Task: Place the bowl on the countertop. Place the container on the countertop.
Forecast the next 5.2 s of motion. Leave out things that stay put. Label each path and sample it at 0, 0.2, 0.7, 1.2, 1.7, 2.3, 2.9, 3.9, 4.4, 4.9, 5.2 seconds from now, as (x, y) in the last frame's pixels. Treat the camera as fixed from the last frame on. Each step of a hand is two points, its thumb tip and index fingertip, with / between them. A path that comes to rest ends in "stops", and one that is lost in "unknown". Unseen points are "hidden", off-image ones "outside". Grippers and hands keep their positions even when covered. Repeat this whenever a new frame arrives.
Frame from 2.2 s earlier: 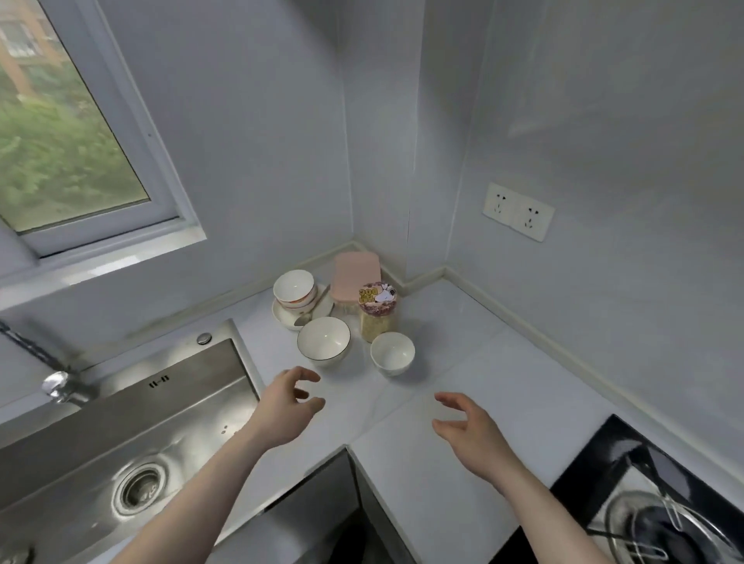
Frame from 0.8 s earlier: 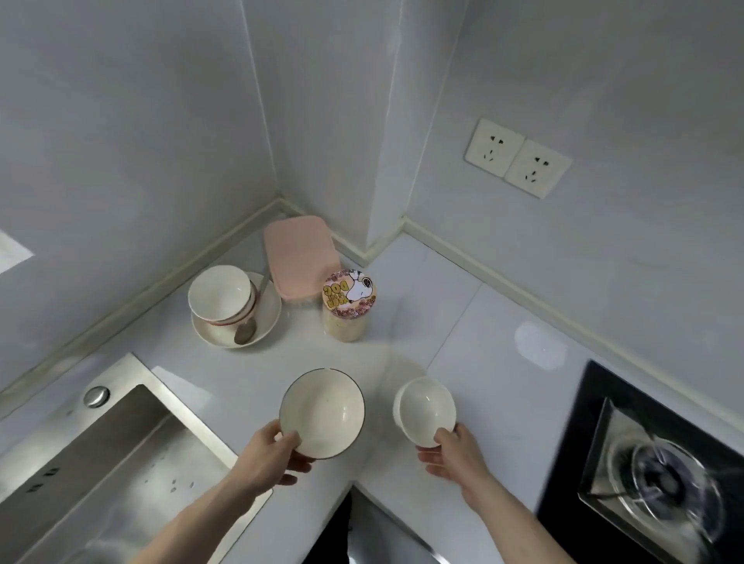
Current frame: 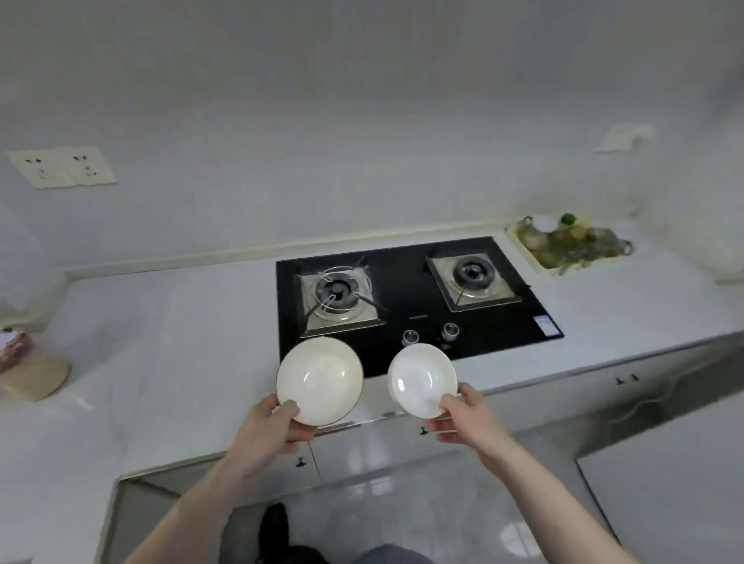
cream bowl with dark rim: (320, 380) (411, 386) (546, 353) (599, 315) (609, 304) (585, 291) (577, 289) (582, 285) (582, 285) hidden hidden
small white bowl: (422, 380) (516, 404) (663, 380) (715, 334) (711, 310) (674, 296) (638, 283) (627, 268) hidden hidden hidden
left hand: (294, 410)/(301, 404) (389, 411)/(394, 405) (531, 368)/(534, 368) (593, 326)/(589, 331) (614, 317)/(609, 322) (588, 304)/(589, 310) (578, 302)/(582, 306) (590, 314)/(577, 311) (553, 406)/(532, 396) outside/(399, 553) outside/(256, 563)
right hand: (445, 405)/(440, 395) (538, 432)/(530, 420) (680, 410)/(672, 399) (732, 359)/(724, 354) (730, 329)/(718, 326) (686, 314)/(678, 314) (644, 303)/(637, 306) (609, 306)/(612, 322) (545, 350)/(527, 351) (434, 429)/(408, 425) (300, 431)/(277, 426)

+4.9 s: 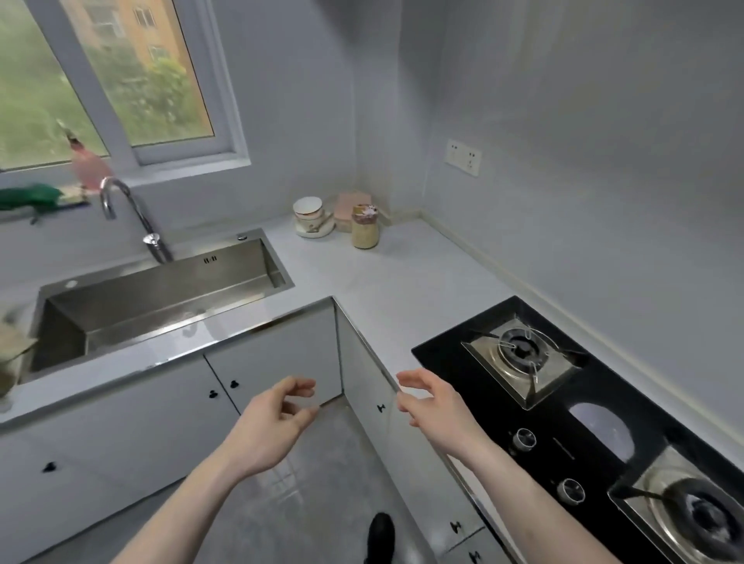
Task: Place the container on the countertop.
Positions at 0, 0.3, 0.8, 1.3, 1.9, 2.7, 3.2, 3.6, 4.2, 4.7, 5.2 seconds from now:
food container with pink lid: (351, 207) (351, 207) (351, 207) (351, 207) (351, 207) (350, 205) (352, 204) (352, 214) (343, 234) (332, 249) (335, 248)
jar with Snoopy lid: (365, 227) (365, 227) (365, 227) (365, 227) (363, 230) (374, 250) (382, 267) (383, 273) (383, 285) (383, 289) (394, 285)
left hand: (313, 406)/(315, 388) (296, 333)/(298, 320) (294, 259)/(296, 252) (293, 212)/(296, 209) (315, 212)/(318, 212) (342, 213)/(335, 220) (341, 217)/(343, 218) (345, 228)/(344, 232) (328, 246)/(326, 252) (313, 253)/(310, 256) (354, 249)/(315, 241)
right hand: (400, 395)/(395, 377) (365, 317)/(363, 306) (350, 250)/(351, 244) (343, 216)/(352, 206) (341, 214)/(358, 199) (355, 223)/(369, 214) (361, 243)/(378, 228) (361, 248)/(379, 233) (350, 256)/(389, 248) (351, 263)/(380, 258) (360, 256)/(387, 251)

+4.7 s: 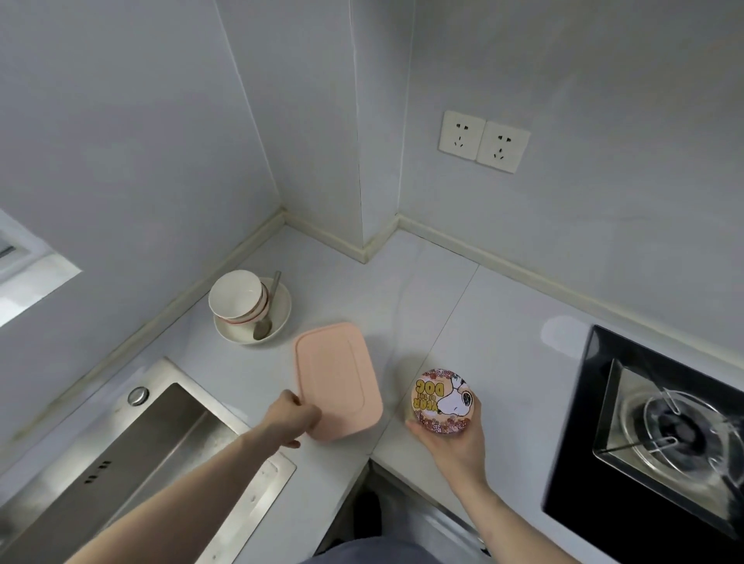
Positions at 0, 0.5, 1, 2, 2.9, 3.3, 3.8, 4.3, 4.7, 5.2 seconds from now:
food container with pink lid: (337, 381) (341, 376) (352, 375) (507, 483) outside outside outside outside hidden hidden
jar with Snoopy lid: (441, 404) (465, 402) (496, 430) (677, 559) outside hidden hidden outside outside outside
left hand: (315, 417)/(306, 411) (382, 377)/(297, 375) (364, 409)/(305, 403) (497, 499)/(446, 470) outside outside outside unknown
right hand: (407, 428)/(447, 391) (430, 423)/(469, 390) (461, 462)/(506, 416) outside/(722, 563) unknown

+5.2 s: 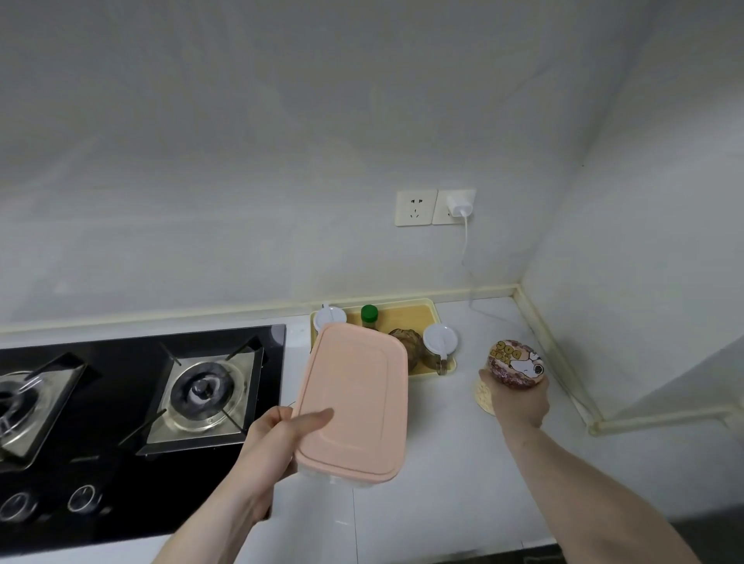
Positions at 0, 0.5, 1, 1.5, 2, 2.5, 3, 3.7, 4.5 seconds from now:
food container with pink lid: (352, 402) (353, 386) (349, 367) (369, 370) (421, 436) (452, 478) (462, 454) (456, 447) (456, 423)
jar with Snoopy lid: (511, 372) (494, 352) (487, 329) stops
left hand: (332, 419)/(310, 417) (333, 401)/(314, 407) (332, 377)/(310, 386) (348, 382)/(330, 387) (393, 438)/(367, 441) (395, 489)/(381, 480) (357, 458)/(350, 451) (356, 430)/(348, 426) (319, 439)/(313, 437)
right hand: (480, 369)/(526, 369) (467, 349)/(509, 350) (459, 330)/(494, 328) (470, 358)/(498, 361) (456, 410)/(452, 411) (465, 448)/(482, 431) (454, 422)/(447, 395) (413, 460)/(425, 379) (435, 459)/(403, 374)

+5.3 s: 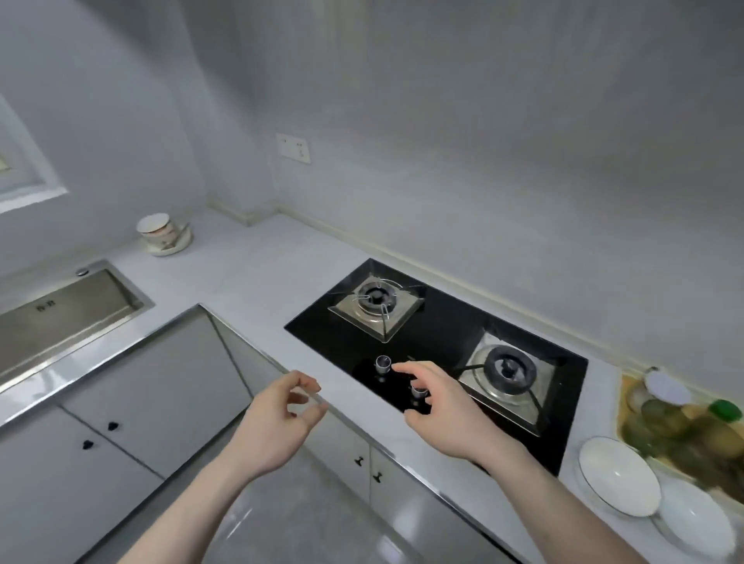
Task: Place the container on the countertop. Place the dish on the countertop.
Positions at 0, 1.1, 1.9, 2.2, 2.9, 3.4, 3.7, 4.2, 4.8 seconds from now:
dish with stacked bowls and spoon: (165, 235) (165, 235) (165, 235) (165, 235) (160, 240) (166, 260) (171, 268) (174, 269) (193, 280)
left hand: (324, 403)/(319, 394) (99, 295)/(91, 290) (116, 252)/(116, 248) (138, 246)/(137, 241) (141, 251)/(150, 250) (136, 271)/(157, 270) (126, 268)/(135, 271) (141, 265)/(143, 266) (163, 270)/(162, 272)
right hand: (411, 409)/(392, 365) (173, 275)/(159, 259) (156, 241)/(159, 231) (171, 229)/(174, 222) (186, 239)/(189, 234) (180, 257)/(196, 257) (182, 264)/(191, 262) (185, 264)/(189, 259) (202, 274)/(208, 268)

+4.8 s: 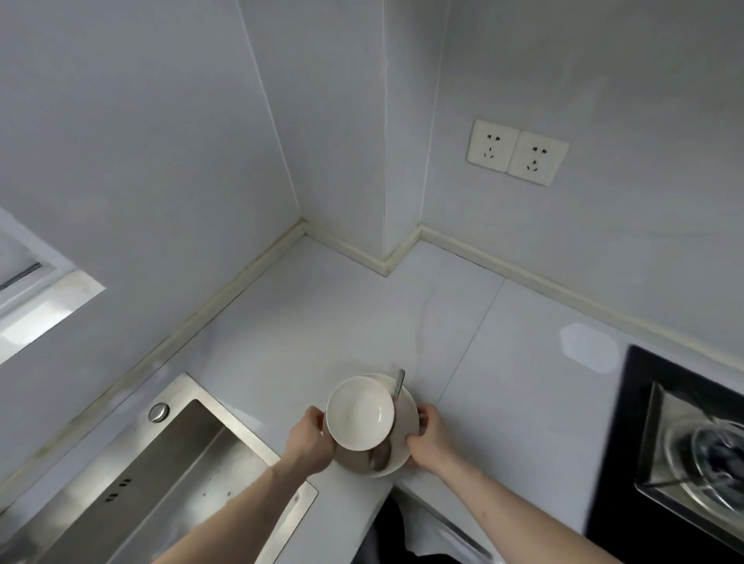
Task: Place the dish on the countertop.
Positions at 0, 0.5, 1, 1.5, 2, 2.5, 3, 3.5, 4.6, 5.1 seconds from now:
dish with stacked bowls and spoon: (370, 423) (429, 504) outside outside outside outside outside outside outside outside
left hand: (327, 427)/(325, 428) (385, 499)/(375, 487) outside outside outside outside outside outside outside outside
right hand: (408, 440)/(409, 420) (482, 555)/(478, 512) outside outside unknown

